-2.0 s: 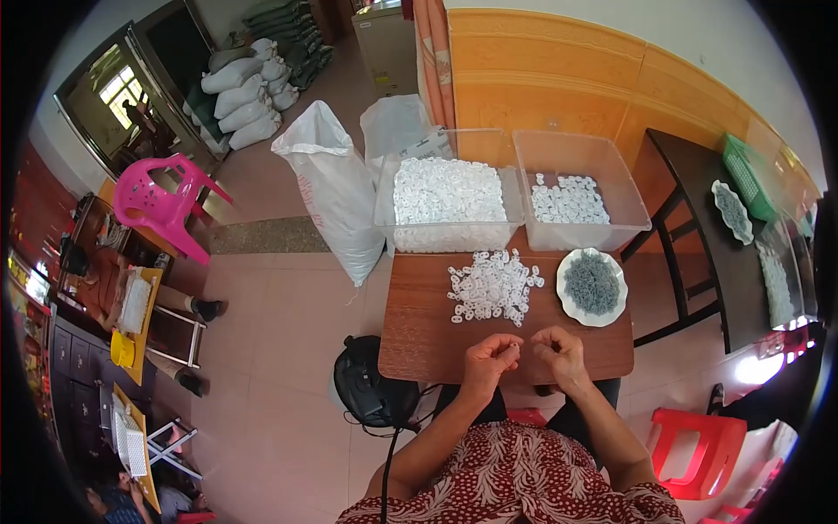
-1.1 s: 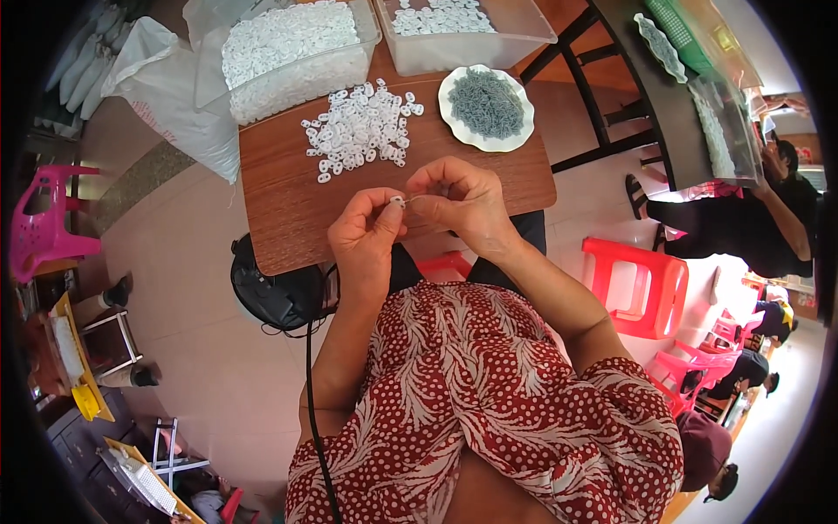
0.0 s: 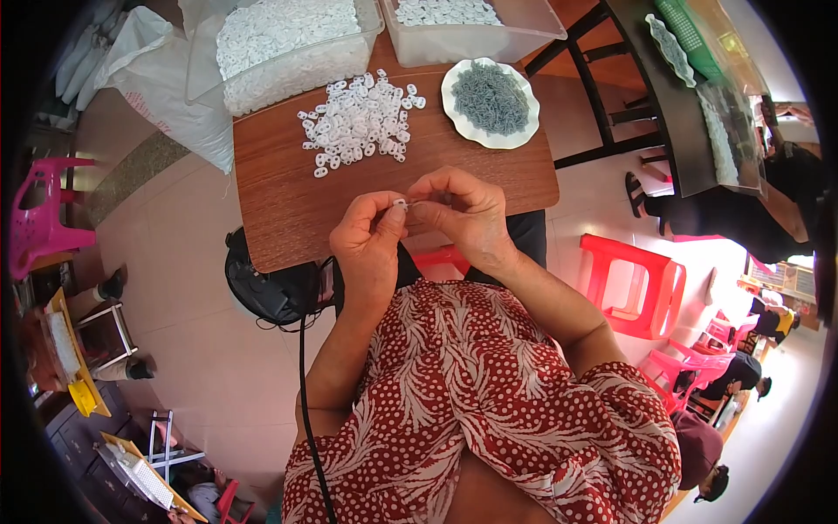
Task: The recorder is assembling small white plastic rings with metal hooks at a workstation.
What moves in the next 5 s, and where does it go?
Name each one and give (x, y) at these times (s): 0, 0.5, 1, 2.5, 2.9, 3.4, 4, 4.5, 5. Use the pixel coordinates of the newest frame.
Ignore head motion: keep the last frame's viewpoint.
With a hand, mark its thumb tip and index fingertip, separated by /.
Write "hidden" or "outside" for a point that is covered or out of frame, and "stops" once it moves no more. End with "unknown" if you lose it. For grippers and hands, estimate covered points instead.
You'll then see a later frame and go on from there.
white plastic two-hole piece: (399, 203) (403, 204) (403, 201) (397, 201) (395, 205) (369, 203) (369, 187) (365, 171) (356, 178)
small metal wire hook: (411, 203) (414, 203) (411, 204) (403, 203) (390, 201) (376, 199) (375, 184) (371, 166) (361, 174)
white plastic two-hole piece: hidden hidden hidden hidden hidden hidden (398, 155) (387, 167) (413, 133)
left hand: (399, 204)/(402, 201) (402, 207)/(404, 207) (403, 204)/(404, 198) (398, 205)/(398, 195) (398, 209)/(398, 200) (367, 202)/(368, 196) (366, 186)/(369, 183) (365, 170)/(365, 166) (354, 177)/(356, 175)
right hand: (417, 209)/(414, 192) (420, 210)/(417, 193) (419, 205)/(421, 197) (412, 202)/(408, 198) (414, 203)/(410, 200) (388, 148)/(399, 143) (402, 148)/(400, 150) (394, 163)/(391, 158) (419, 131)/(419, 126)

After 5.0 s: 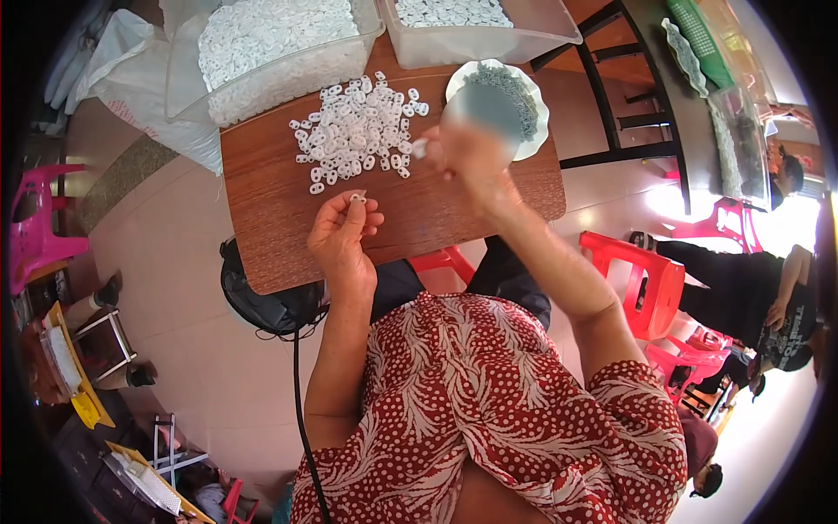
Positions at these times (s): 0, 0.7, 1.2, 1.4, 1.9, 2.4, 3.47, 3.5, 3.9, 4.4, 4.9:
white plastic two-hole piece: (357, 198) (361, 201) (360, 206) (361, 206) (378, 202) (392, 216) (397, 221) (397, 222) (400, 221) (407, 224) (409, 230)
small metal wire hook: (363, 194) (367, 197) (367, 202) (367, 202) (386, 198) (401, 210) hidden hidden hidden hidden hidden
white plastic two-hole piece: hidden hidden hidden (390, 162) (402, 180) (410, 199) (401, 214) (401, 215) (402, 214) (411, 216) (412, 222)
left hand: (356, 197)/(358, 194) (360, 201)/(360, 197) (359, 206)/(361, 202) (360, 206)/(361, 203) (374, 201)/(377, 193) (392, 216)/(393, 208) (398, 221)/(396, 205) (398, 221)/(395, 203) (399, 223)/(395, 200) (403, 228)/(398, 203) (407, 233)/(403, 208)
right hand: (426, 146)/(426, 140) (416, 154)/(414, 143) (401, 163)/(404, 157) (398, 165)/(398, 159) (405, 180)/(402, 175) (419, 198)/(409, 187) (413, 216)/(405, 206) (413, 217)/(404, 206) (413, 227)/(407, 208) (414, 235)/(413, 207) (421, 237)/(416, 209)

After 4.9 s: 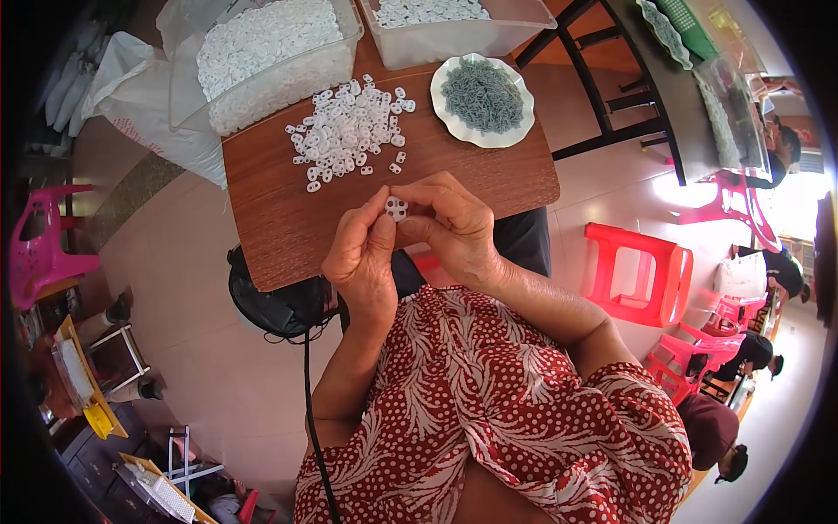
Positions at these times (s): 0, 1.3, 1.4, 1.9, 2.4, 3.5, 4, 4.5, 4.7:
white plastic two-hole piece: (394, 212) (397, 222) (398, 223) (398, 224) (477, 8) hidden hidden hidden hidden
white plastic two-hole piece: (397, 204) (399, 216) (399, 217) (400, 219) (478, 5) hidden hidden hidden hidden
white plastic two-hole piece: (394, 168) (394, 168) (394, 168) (394, 168) (394, 168) hidden (397, 201) (400, 208) (397, 208)
left hand: (392, 215)/(387, 191) (387, 231)/(386, 208) (388, 232)/(387, 208) (388, 228)/(387, 212) (389, 181)/(385, 165) (398, 187)/(400, 182) (396, 200)/(395, 196) (398, 207)/(398, 204) (395, 208)/(396, 205)
right hand: (408, 220)/(400, 192) (399, 229)/(405, 200) (401, 229)/(405, 202) (407, 223)/(405, 207) (478, 15)/(481, 4) (416, 202)/(411, 190) (500, 141)/(495, 129) (486, 141)/(482, 128) (474, 131)/(480, 124)

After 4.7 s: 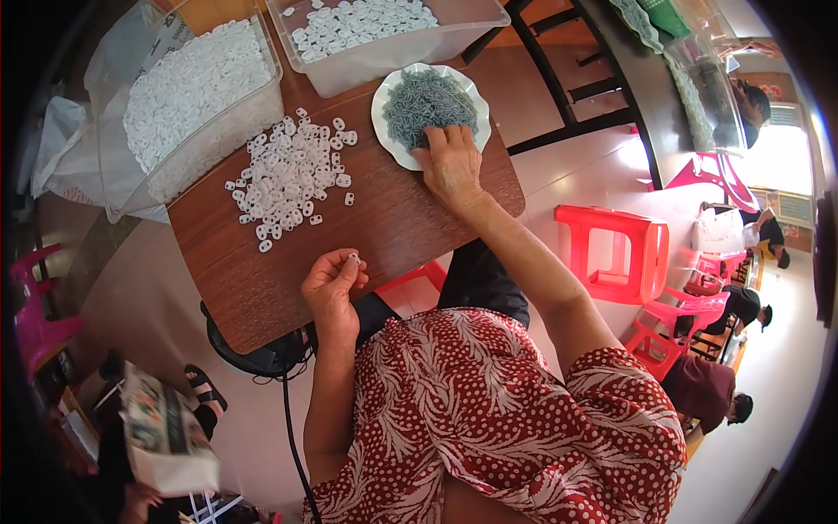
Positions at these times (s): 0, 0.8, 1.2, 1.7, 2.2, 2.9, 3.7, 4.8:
white plastic two-hole piece: (354, 257) (344, 263) (337, 259) (332, 260) (331, 258) (334, 261) (346, 299) (347, 302)
pinch of grey metal hooks: hidden (423, 129) (383, 160) (361, 187) stops
small metal wire hook: hidden hidden hidden hidden (383, 199) (368, 224) (363, 277) (363, 278)
left hand: (352, 256)/(352, 251) (346, 259)/(346, 254) (339, 255)/(339, 251) (334, 255)/(335, 250) (333, 254)/(334, 250) (337, 255)/(339, 249) (352, 279)/(356, 275) (357, 281)/(361, 278)
right hand: (425, 152)/(431, 144) (429, 139)/(429, 129) (391, 161)/(388, 150) (379, 187)/(367, 170) (392, 196)/(393, 189) (377, 224)/(378, 219) (369, 279)/(365, 270) (371, 279)/(365, 270)

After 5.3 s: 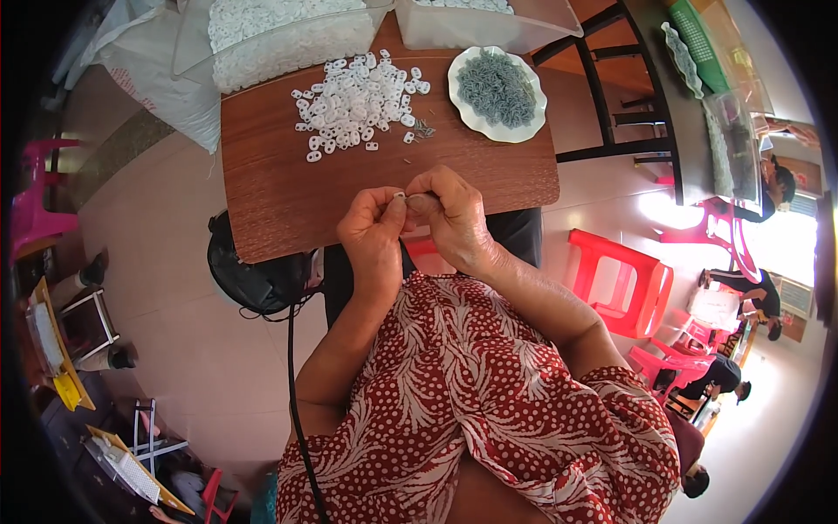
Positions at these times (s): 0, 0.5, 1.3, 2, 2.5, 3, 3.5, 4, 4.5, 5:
white plastic two-hole piece: (399, 195) (398, 194) (370, 187) (367, 185) (364, 184) (354, 180) (378, 173) (400, 186) stops
small metal wire hook: (410, 195) (408, 194) (378, 187) (375, 184) (372, 183) (362, 178) (387, 170) (406, 182) stops
white plastic two-hole piece: hidden hidden hidden hidden hidden (363, 124) (400, 154) (414, 169) (409, 174) (406, 173)
left hand: (401, 195)/(404, 194) (397, 194)/(402, 194) (365, 186)/(371, 185) unknown
right hand: (413, 202)/(416, 193) (415, 197)/(415, 193) (424, 132)/(423, 123) (394, 121)/(396, 115) (372, 116)/(371, 110) (370, 126)/(374, 118) (407, 164)/(400, 143) (427, 174)/(413, 158) (420, 179)/(407, 161) (417, 180)/(405, 163)

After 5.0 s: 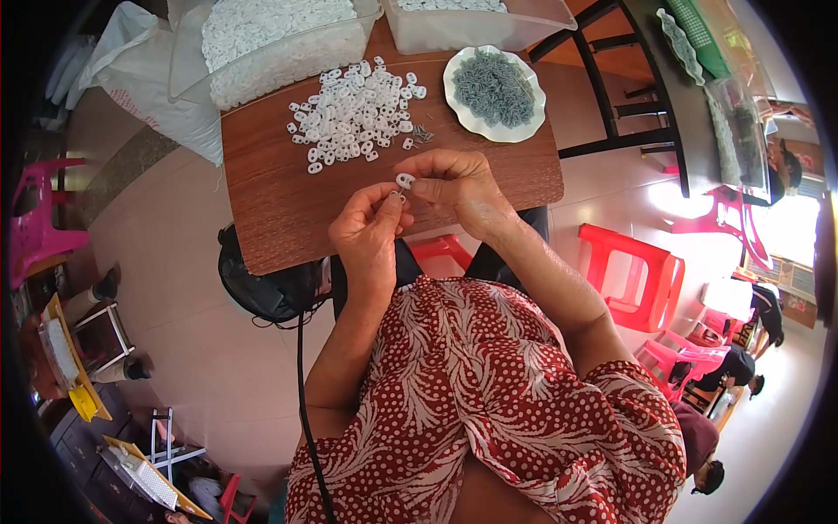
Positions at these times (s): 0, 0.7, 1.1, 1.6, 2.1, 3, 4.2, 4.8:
white plastic two-hole piece: (398, 195) (397, 192) (397, 190) (400, 192) (402, 196) (404, 198) (427, 146) hidden
white plastic two-hole piece: (405, 181) (400, 186) (399, 184) (404, 186) (404, 188) (405, 192) (429, 141) hidden
left hand: (397, 193)/(397, 187) (400, 190)/(392, 172) (393, 187)/(388, 166) (393, 193)/(390, 176) (397, 200)/(391, 175) (396, 206)/(395, 185) (395, 180)/(392, 166) (386, 170)/(383, 159)
right hand: (416, 187)/(403, 170) (411, 191)/(402, 176) (407, 203)/(403, 181) (416, 202)/(409, 177) (419, 201)/(413, 174) (413, 203)/(413, 179) (434, 146)/(436, 141) (421, 83)/(419, 73)

